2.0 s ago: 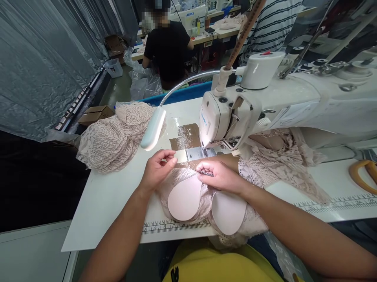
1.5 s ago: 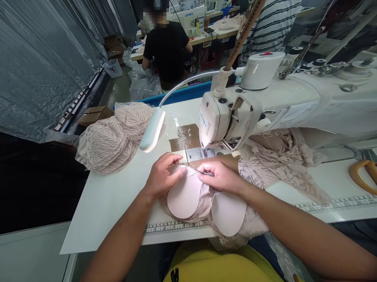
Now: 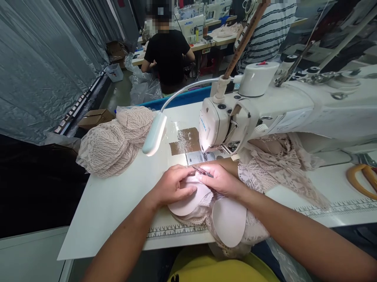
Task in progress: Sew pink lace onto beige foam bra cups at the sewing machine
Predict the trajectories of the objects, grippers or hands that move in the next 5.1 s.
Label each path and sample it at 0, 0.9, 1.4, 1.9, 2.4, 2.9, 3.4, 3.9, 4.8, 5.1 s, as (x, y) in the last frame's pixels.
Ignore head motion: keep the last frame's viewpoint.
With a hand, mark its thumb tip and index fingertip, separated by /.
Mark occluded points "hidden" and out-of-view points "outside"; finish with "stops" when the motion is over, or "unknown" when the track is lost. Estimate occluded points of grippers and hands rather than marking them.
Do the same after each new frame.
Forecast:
lace-covered foam bra cup: (190, 202) (170, 206) (87, 130) (104, 147) (100, 149) stops
lace-covered foam bra cup: (230, 222) (210, 204) (119, 117) (140, 125) stops
black thread snips: (201, 171) (232, 186) (205, 181) (184, 176) (321, 169) outside outside outside (318, 232) (279, 220)
foam bra cup with pink lace: hidden hidden hidden hidden hidden hidden hidden hidden (252, 234) (175, 198)
left hand: (193, 186)/(195, 178) (159, 199)/(161, 203) (55, 136)/(57, 132) (113, 161)/(104, 143) (195, 210)/(194, 191) (283, 173)/(261, 154) unknown
right hand: (196, 177)/(200, 181) (220, 187)/(215, 187) (124, 131)/(113, 126) (195, 174)/(180, 173) (299, 168)/(301, 173) (340, 184)/(324, 178) (375, 167)/(361, 166) outside/(371, 187) (299, 220)/(280, 210) (259, 212)/(240, 198)

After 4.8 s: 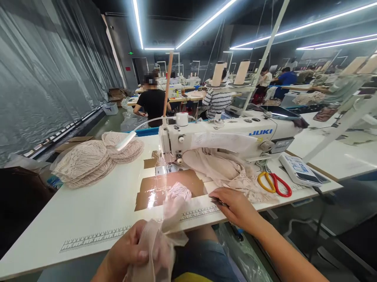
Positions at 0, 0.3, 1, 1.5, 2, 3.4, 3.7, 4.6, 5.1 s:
black thread snips: (220, 203) (197, 192) hidden hidden (200, 185) (209, 187) stops
foam bra cup with pink lace: (177, 200) (133, 181) (128, 192) (128, 192) (125, 183) (159, 209) (178, 231) (158, 252) (160, 233)
foam bra cup with pink lace: (154, 252) (133, 220) (136, 255) (132, 255) (91, 241) (83, 209) stops
left hand: (148, 250)/(154, 260) (115, 213)/(120, 201) (138, 227)/(147, 207) (142, 231)/(148, 197) (106, 197)/(106, 173) (153, 254)/(154, 204) (157, 253)/(156, 273) (154, 253)/(157, 264) (123, 245)/(158, 234)
right hand: (217, 202)/(208, 198) (189, 193)/(183, 190) (143, 209)/(146, 215) (139, 211)/(145, 218) (200, 186)/(198, 181) (167, 242)/(169, 243) (184, 219)/(188, 218) (169, 231)/(161, 230) (174, 215)/(178, 226)

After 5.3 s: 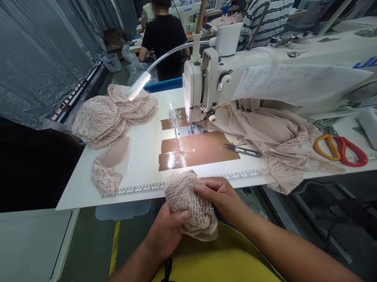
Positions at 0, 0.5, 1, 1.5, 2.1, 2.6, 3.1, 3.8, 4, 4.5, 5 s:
foam bra cup with pink lace: (191, 205) (194, 186) (182, 192) (180, 179) (184, 162) (142, 122) (181, 134) (181, 129) (181, 128) (175, 125) (117, 159)
foam bra cup with pink lace: (111, 167) (111, 167) (111, 167) (111, 167) (111, 167) (111, 167) (111, 167) (111, 167) (111, 167) (111, 167) (117, 183)
left hand: (187, 217)/(190, 187) (169, 223)/(166, 197) (181, 199)/(183, 185) (178, 180)/(180, 183) (182, 166)/(181, 171) (150, 130)/(149, 135) (195, 144)/(192, 152) (190, 136)/(195, 133) (189, 135)/(194, 133) (187, 136)/(188, 128) (120, 150)/(118, 144)
right hand: (199, 188)/(203, 198) (198, 185)/(205, 191) (188, 187)/(191, 193) (185, 175)/(188, 181) (184, 159)/(188, 166) (211, 136)/(206, 139) (202, 148)/(197, 151) (202, 140)/(194, 138) (203, 140)/(195, 139) (203, 141)/(193, 137) (200, 141)/(194, 139)

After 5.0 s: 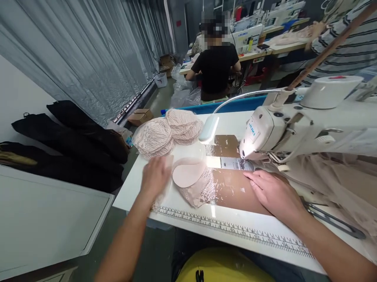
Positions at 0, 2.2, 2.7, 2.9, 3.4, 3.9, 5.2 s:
foam bra cup with pink lace: (158, 196) (243, 238) (234, 234) (232, 225) (231, 220) (231, 229) (232, 230)
left hand: (169, 169)/(167, 161) (209, 254)/(221, 205) (215, 230)/(220, 216) (223, 229)/(224, 208) (225, 227)/(226, 212) (241, 247)/(239, 215) (242, 218)/(238, 215)
right hand: (254, 181)/(245, 175) (241, 242)/(226, 214) (259, 229)/(255, 226) (251, 219)/(262, 217) (260, 213)/(262, 224) (251, 220)/(247, 227) (247, 217)/(247, 223)

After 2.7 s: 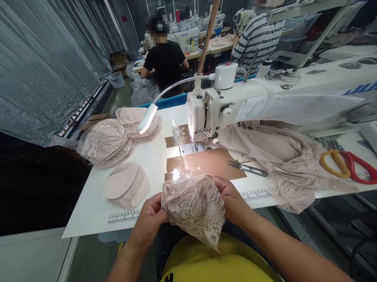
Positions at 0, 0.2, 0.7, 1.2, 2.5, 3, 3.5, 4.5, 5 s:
foam bra cup with pink lace: (194, 208) (192, 202) (190, 198) (190, 206) (192, 203) (192, 202) (195, 200) (203, 201) (161, 144)
left hand: (175, 212)/(178, 198) (178, 209)/(181, 190) (181, 205)/(181, 192) (193, 217)/(192, 191) (191, 192)/(191, 191) (190, 189)/(189, 186) (193, 187)/(191, 188) (200, 183)/(196, 190) (168, 150)/(166, 157)
right hand: (202, 196)/(202, 195) (198, 190)/(207, 186) (200, 182)/(207, 190) (194, 190)/(196, 198) (195, 190)/(197, 195) (198, 187)/(193, 192) (194, 181)/(198, 187) (201, 180)/(200, 183) (225, 158)/(220, 160)

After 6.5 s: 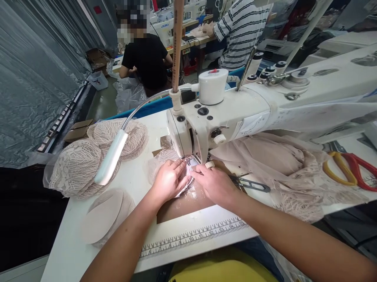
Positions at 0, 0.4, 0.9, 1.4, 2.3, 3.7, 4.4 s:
foam bra cup with pink lace: (171, 172) (170, 171) (181, 214) (189, 209) (182, 198) (177, 187) (176, 186)
left hand: (191, 176)/(187, 166) (189, 176)/(184, 160) (186, 213)/(193, 204) (193, 196)/(195, 180) (182, 185)/(189, 169) (184, 194)/(190, 193) (189, 197)/(197, 190)
right hand: (204, 177)/(193, 176) (202, 177)/(192, 173) (203, 177)/(193, 179) (202, 178)/(195, 177) (201, 176)/(199, 180) (213, 197)/(199, 193) (212, 193)/(200, 187)

